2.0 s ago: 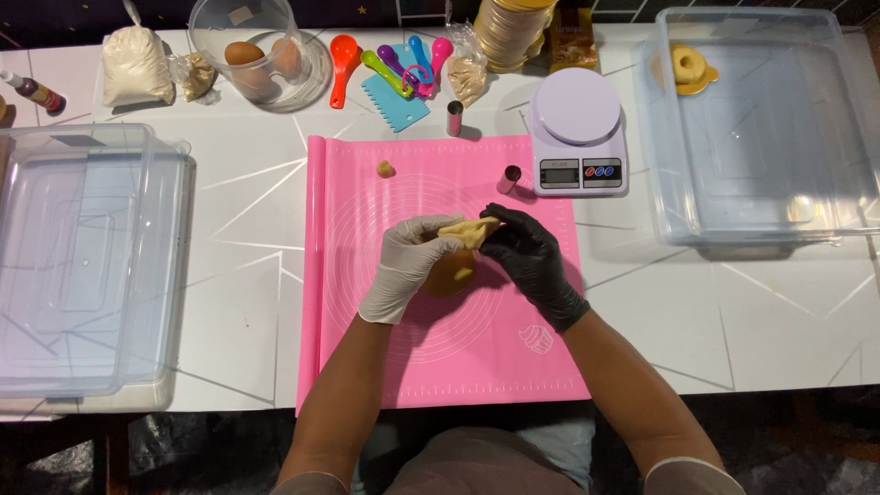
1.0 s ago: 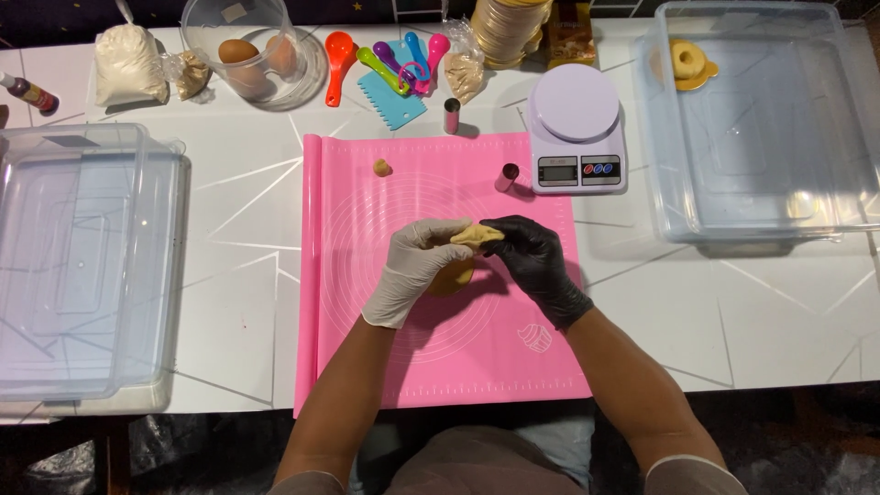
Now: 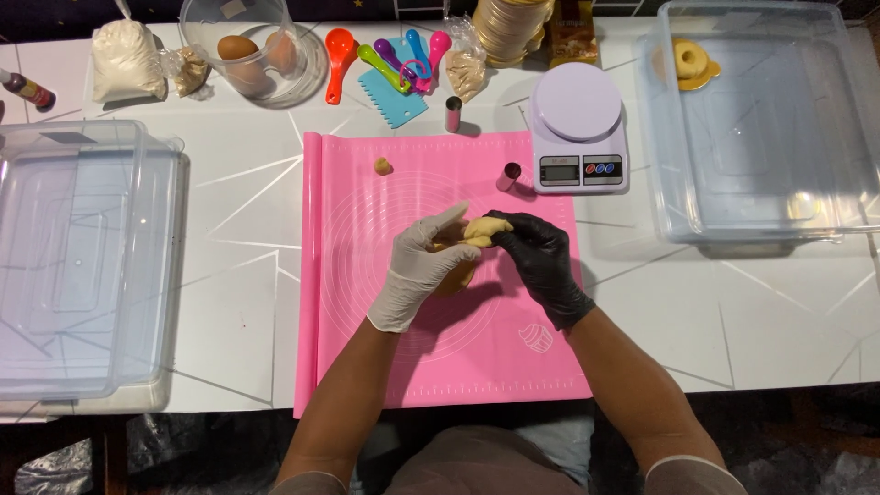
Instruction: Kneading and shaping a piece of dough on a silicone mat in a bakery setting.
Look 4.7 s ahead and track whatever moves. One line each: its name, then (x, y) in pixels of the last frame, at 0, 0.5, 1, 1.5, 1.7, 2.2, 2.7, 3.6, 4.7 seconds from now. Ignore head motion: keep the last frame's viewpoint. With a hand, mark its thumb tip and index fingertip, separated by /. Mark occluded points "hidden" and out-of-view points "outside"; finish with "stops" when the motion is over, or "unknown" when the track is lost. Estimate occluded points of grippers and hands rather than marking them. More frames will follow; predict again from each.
pale yellow dough piece: (484, 230) (470, 230) (476, 237) (478, 237) (480, 240) (475, 238) (476, 236) (469, 234) (464, 238)
left hand: (473, 254)/(461, 207) (476, 233)/(474, 213) (483, 272)/(467, 206) (476, 253)/(466, 219) (474, 259)/(466, 207) (464, 246)/(458, 221) stops
right hand: (483, 226)/(486, 208) (469, 257)/(478, 206) (491, 239)/(494, 221) (490, 229)/(487, 216) (491, 227)/(486, 217) (476, 257)/(481, 220) (486, 242)/(486, 222) (473, 254)/(477, 223) (470, 255)/(471, 227)

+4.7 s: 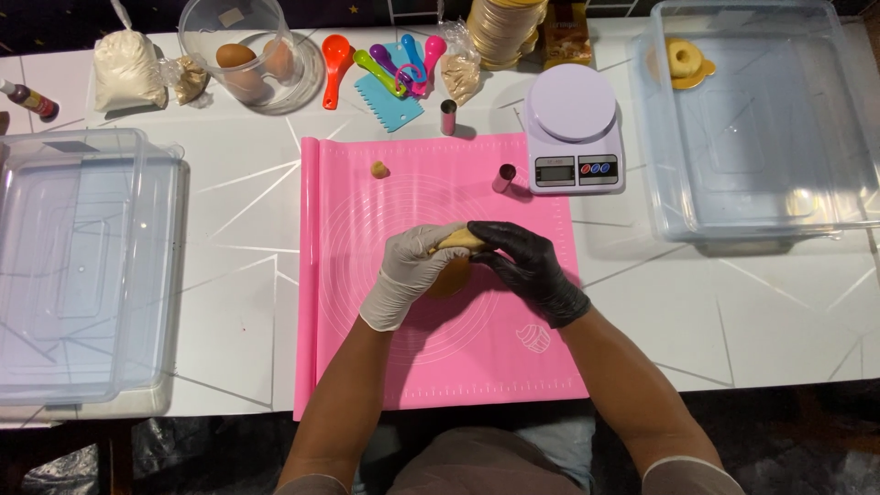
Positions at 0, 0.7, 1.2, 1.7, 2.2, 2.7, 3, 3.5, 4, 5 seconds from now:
pale yellow dough piece: (462, 239) (469, 241) (478, 243) (470, 239) (477, 237) (481, 239) (475, 237) (479, 240) (475, 236) (474, 235)
left hand: (461, 250)/(454, 225) (462, 252)/(453, 224) (472, 256)/(469, 210) (466, 245)/(458, 218) (463, 247)/(458, 222) (469, 257)/(467, 218) (461, 245)/(456, 221) (473, 240)/(482, 232) (475, 264)/(465, 219) (453, 244)/(454, 220)
right hand: (467, 256)/(468, 228) (464, 268)/(470, 215) (482, 246)/(479, 236) (480, 248)/(482, 224) (474, 248)/(476, 216) (486, 241)/(487, 225) (469, 257)/(476, 220) (489, 240)/(486, 225) (493, 245)/(495, 224) (474, 258)/(479, 214)

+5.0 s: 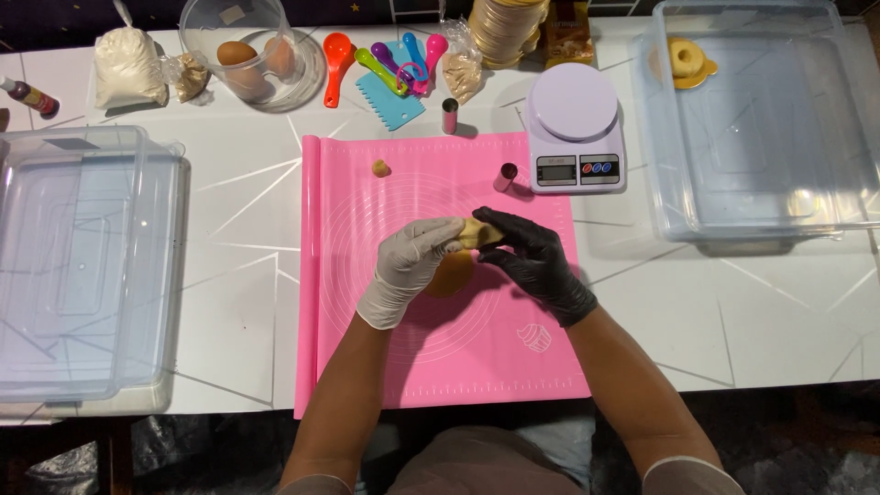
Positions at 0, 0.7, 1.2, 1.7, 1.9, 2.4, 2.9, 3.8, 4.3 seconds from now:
pale yellow dough piece: (476, 234) (464, 227) (465, 236) (468, 242) (467, 242) (469, 248) (470, 249) (480, 258) (485, 267)
left hand: (455, 243)/(456, 219) (447, 230)/(436, 196) (478, 250)/(468, 215) (480, 252)/(475, 223) (484, 250)/(479, 218) (481, 254)/(480, 243) (485, 260)/(485, 236) (472, 264)/(458, 206) (479, 277)/(458, 208)
right hand: (476, 257)/(482, 213) (484, 251)/(488, 225) (476, 250)/(477, 227) (470, 264)/(474, 218) (473, 255)/(473, 228) (469, 275)/(472, 223) (467, 267)/(469, 237) (457, 286)/(462, 238) (457, 280)/(466, 255)

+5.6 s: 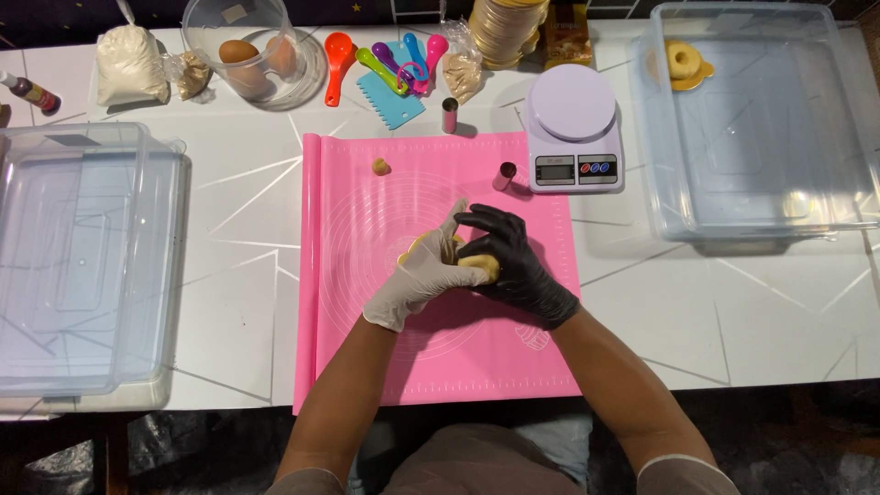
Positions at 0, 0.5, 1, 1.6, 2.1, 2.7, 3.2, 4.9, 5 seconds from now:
pale yellow dough piece: (480, 267) (481, 263) (481, 267) (482, 271) (483, 267) (484, 266) (474, 255) (469, 274) (458, 271)
left hand: (476, 281)/(461, 208) (492, 278)/(468, 205) (490, 295)/(474, 208) (495, 270)/(478, 203) (498, 278)/(487, 212) (468, 271)/(486, 222) (484, 267)/(466, 201) (411, 246)/(445, 194) (410, 240)/(437, 191)
right hand: (448, 281)/(457, 255) (452, 279)/(460, 251) (455, 275)/(457, 249) (449, 279)/(455, 258) (459, 283)/(460, 259) (458, 272)/(457, 253) (450, 287)/(458, 226) (465, 254)/(458, 190) (457, 256)/(455, 196)

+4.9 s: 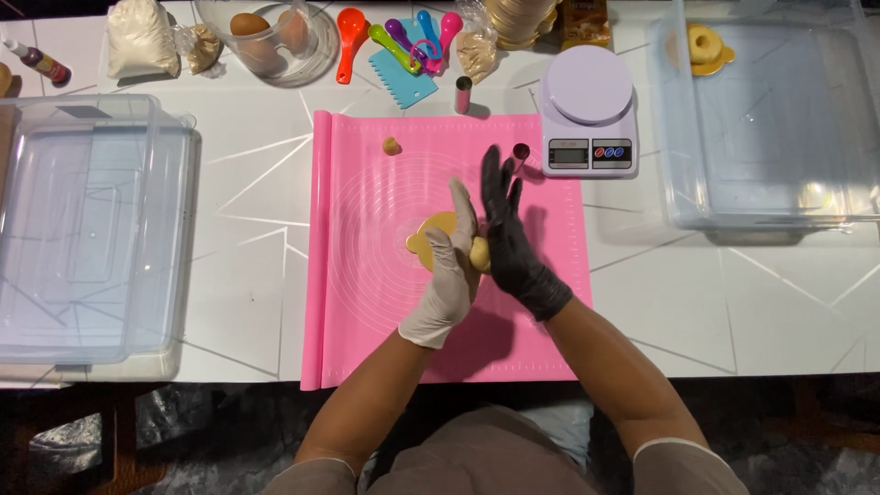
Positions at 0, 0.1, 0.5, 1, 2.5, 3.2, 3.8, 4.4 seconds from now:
pale yellow dough piece: (480, 254) (469, 251) (451, 263) (474, 253) (451, 266) (460, 264) (451, 269) (469, 262)
left hand: (422, 225)/(458, 174) (419, 220)/(449, 171) (403, 205)/(436, 168) (417, 219)/(454, 180) (398, 214)/(441, 176) (394, 210)/(440, 173) (402, 202)/(449, 180) (420, 226)/(473, 200)
right hand: (476, 234)/(471, 169) (469, 236)/(468, 175) (458, 275)/(445, 191) (472, 235)/(470, 164) (462, 273)/(450, 200) (471, 279)/(455, 199) (451, 283)/(439, 198) (468, 269)/(466, 183)

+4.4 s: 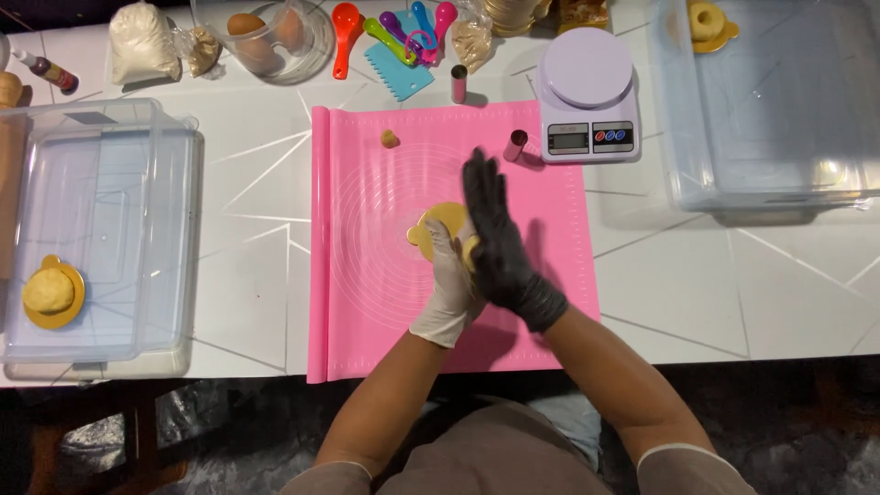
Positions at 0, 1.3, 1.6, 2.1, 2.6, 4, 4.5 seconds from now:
pale yellow dough piece: (470, 252) (473, 253) (474, 260) (464, 261) (460, 259) (461, 280) (481, 263)
left hand: (420, 218)/(473, 190) (419, 218)/(482, 191) (425, 227)/(479, 198) (392, 222)/(466, 195) (414, 225)/(481, 203) (409, 212)/(460, 180) (419, 232)/(489, 203)
right hand: (469, 258)/(465, 173) (471, 265)/(465, 178) (473, 260)/(467, 183) (463, 291)/(450, 205) (461, 278)/(445, 197) (458, 307)/(437, 213) (472, 268)/(460, 188)

